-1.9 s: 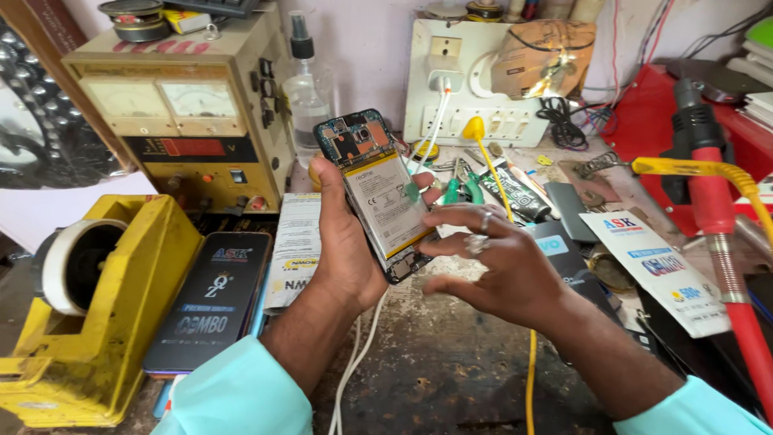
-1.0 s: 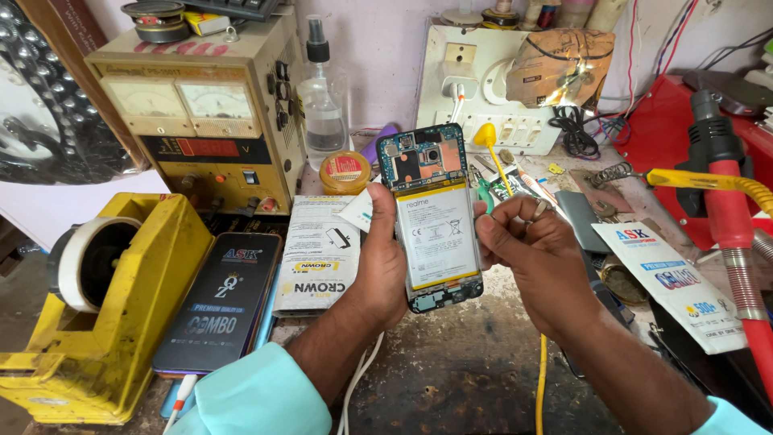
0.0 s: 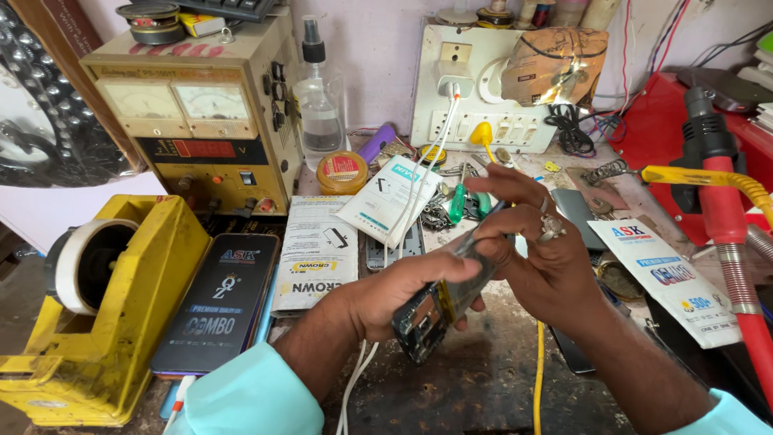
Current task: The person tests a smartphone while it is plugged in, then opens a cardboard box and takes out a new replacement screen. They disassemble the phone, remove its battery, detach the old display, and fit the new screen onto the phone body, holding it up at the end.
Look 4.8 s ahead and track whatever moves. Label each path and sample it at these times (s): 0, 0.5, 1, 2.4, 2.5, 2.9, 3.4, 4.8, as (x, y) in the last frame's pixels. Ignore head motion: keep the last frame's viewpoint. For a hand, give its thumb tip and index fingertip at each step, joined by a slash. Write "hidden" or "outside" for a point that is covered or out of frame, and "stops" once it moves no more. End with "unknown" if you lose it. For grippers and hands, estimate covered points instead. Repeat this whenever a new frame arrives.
opened smartphone body: (449, 288) (452, 245) (448, 267) (390, 200) (387, 197) (409, 226) (425, 261) (454, 223)
white phone battery with yellow edges: (465, 275) (464, 260) (463, 246) (496, 257) (475, 267) (465, 342) stops
left hand: (466, 265)/(487, 263) (461, 241)/(461, 193) (447, 232)/(487, 224) (401, 190)/(389, 169) (389, 185)/(382, 164) (401, 202)/(400, 175) (394, 187)/(437, 181) (477, 266)/(449, 167)
right hand: (475, 246)/(481, 235) (498, 223)/(474, 251) (495, 232)/(484, 260) (487, 247)/(498, 213) (466, 276)/(470, 253) (457, 338)/(453, 314) (465, 297)/(456, 283) (519, 203)/(521, 204)

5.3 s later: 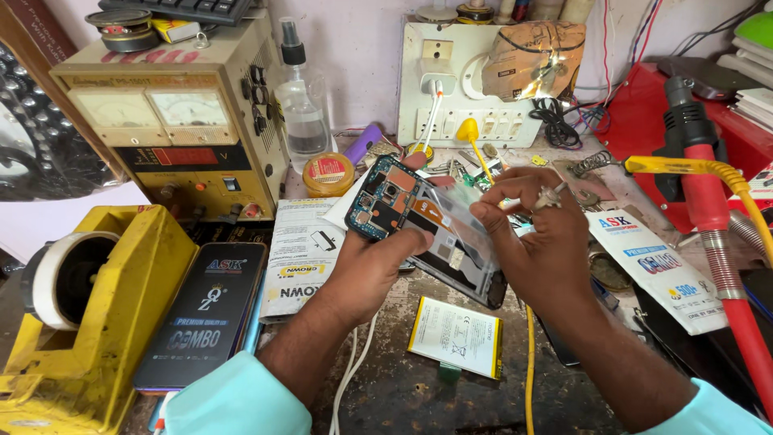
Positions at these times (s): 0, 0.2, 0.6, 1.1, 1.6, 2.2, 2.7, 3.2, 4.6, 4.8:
opened smartphone body: (425, 233) (443, 230) (440, 216) (414, 199) (417, 210) (370, 193) (393, 199) (460, 233) (476, 244) (474, 241)
black NIVO replacement screen: (558, 341) (558, 341) (558, 341) (565, 292) (593, 207) (662, 204) (562, 214) (507, 231) (476, 244) (474, 241)
left hand: (421, 239)/(422, 159) (435, 254)/(425, 155) (426, 230)/(430, 211) (410, 206)/(409, 192) (415, 205)/(414, 193) (372, 186)/(367, 181) (390, 189)/(390, 182) (446, 224)/(459, 220) (447, 232)/(472, 227) (442, 229)/(468, 222)
right hand: (481, 206)/(494, 203) (479, 207)/(483, 196) (478, 233)/(463, 210) (545, 270)/(563, 224) (633, 163)/(626, 148) (721, 162)/(712, 141) (617, 170)/(597, 161) (548, 171)/(543, 155) (498, 208)/(513, 182) (492, 212)/(514, 191)

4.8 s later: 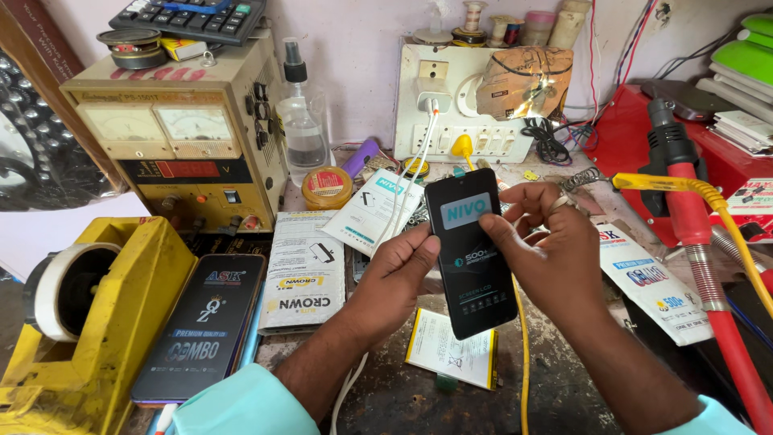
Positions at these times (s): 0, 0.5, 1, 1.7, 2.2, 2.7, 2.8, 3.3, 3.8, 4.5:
opened smartphone body: (469, 254) (460, 254) (412, 215) (415, 215) (412, 212) (434, 155) (425, 163) (366, 225) (374, 232) (408, 253)
black NIVO replacement screen: (471, 254) (461, 254) (414, 214) (417, 212) (413, 208) (434, 153) (425, 161) (354, 239) hidden hidden
left hand: (437, 242)/(463, 235) (444, 250)/(453, 227) (402, 213)/(402, 192) (385, 199)/(400, 193) (386, 198)/(400, 186) (384, 181)/(368, 146) (394, 190)/(375, 151) (285, 191)/(372, 170) (281, 185)/(395, 170) (338, 203)/(445, 219)
right hand: (485, 225)/(506, 205) (484, 218)/(472, 226) (470, 257)/(457, 250) (484, 238)/(460, 219) (481, 238)/(457, 219) (480, 230)/(475, 200) (475, 233)/(476, 202) (424, 299)/(401, 268) (443, 270)/(464, 224) (440, 277)/(424, 256)

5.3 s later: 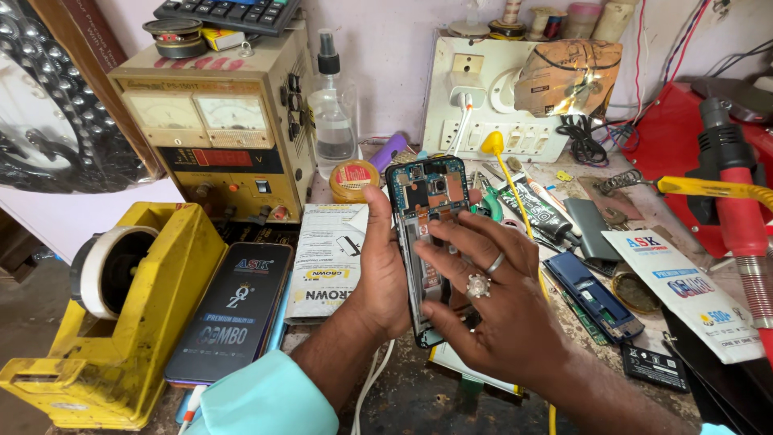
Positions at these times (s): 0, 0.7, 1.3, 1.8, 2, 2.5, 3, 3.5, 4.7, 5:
opened smartphone body: (435, 248) (468, 276) (467, 284) (469, 285) (474, 287) (478, 282) (484, 286) stops
left hand: (359, 189)/(469, 199) (410, 205)/(499, 221) (431, 210)/(498, 234) (432, 211)/(505, 231) (435, 212)/(495, 224) (438, 215)/(492, 210) (447, 221)/(498, 229) (451, 224)/(500, 232) (445, 215)/(489, 219) (441, 214)/(490, 214)
right hand: (427, 309)/(421, 254) (473, 260)/(480, 228) (479, 256)/(480, 244) (485, 257)/(488, 243) (483, 255)/(489, 233) (491, 250)/(492, 235) (503, 249)/(497, 238) (501, 248)/(500, 240) (493, 249)/(485, 232) (492, 249)/(486, 235)

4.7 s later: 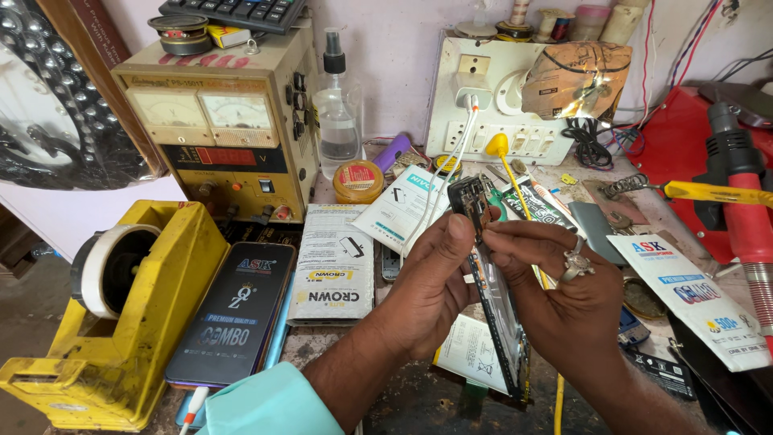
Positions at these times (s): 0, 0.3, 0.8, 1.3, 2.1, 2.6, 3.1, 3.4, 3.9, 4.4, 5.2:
opened smartphone body: (492, 288) (491, 288) (483, 284) (474, 283) (463, 284) (454, 272) (418, 238) (415, 235) (439, 250) (483, 296) (405, 230)
white phone battery with yellow edges: (475, 355) (475, 355) (475, 355) (475, 355) (475, 355) (475, 355) (475, 355) (475, 355) (475, 355) (475, 355) (491, 353)
left hand: (451, 217)/(494, 222) (446, 216)/(495, 217) (455, 221)/(487, 213) (429, 211)/(489, 218) (409, 201)/(496, 229) (377, 190)/(502, 205) (321, 186)/(448, 164) (309, 186)/(440, 156) (344, 178)/(474, 174) (428, 209)/(523, 238) (313, 162)/(443, 159)
right hand: (498, 252)/(491, 235) (498, 253)/(492, 239) (497, 262)/(484, 244) (496, 262)/(479, 241) (487, 271)/(473, 241) (455, 325)/(527, 179) (470, 286)/(471, 218) (455, 303)/(457, 230) (442, 317)/(479, 227) (479, 271)/(513, 196) (502, 387)/(485, 307)

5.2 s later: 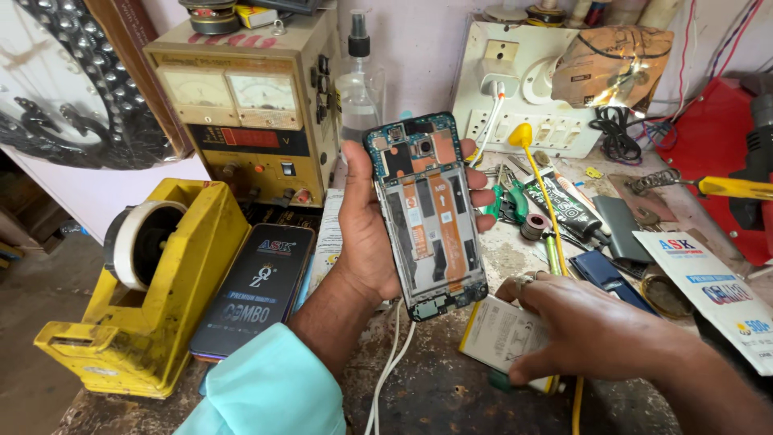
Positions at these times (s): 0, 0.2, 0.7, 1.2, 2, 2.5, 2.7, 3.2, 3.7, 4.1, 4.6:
opened smartphone body: (425, 216) (428, 217) (449, 232) (467, 253) (469, 255) (454, 236) (450, 234) (462, 240) (488, 222) (489, 219) (475, 219)
white phone battery with yellow edges: (510, 342) (545, 291) (610, 175) (523, 238) (519, 314) (575, 235) (537, 257) (525, 278) (554, 261) (561, 266) (535, 236)
left hand: (336, 145)/(467, 146) (342, 142)/(473, 144) (381, 149)/(492, 167) (415, 163)/(512, 191) (420, 167)/(515, 200) (382, 155)/(486, 168) (373, 152)/(484, 160) (390, 161)/(484, 169) (480, 237)/(478, 184) (465, 240)/(481, 196) (469, 244)/(481, 209)
right hand: (517, 378)/(501, 298) (554, 309)/(539, 263) (642, 192)/(642, 168) (557, 252)/(559, 216) (555, 315)/(542, 286) (603, 207)/(583, 196) (549, 237)/(555, 205) (501, 267)/(494, 264) (534, 238)/(523, 237) (554, 231)/(536, 230) (536, 246)/(576, 174)

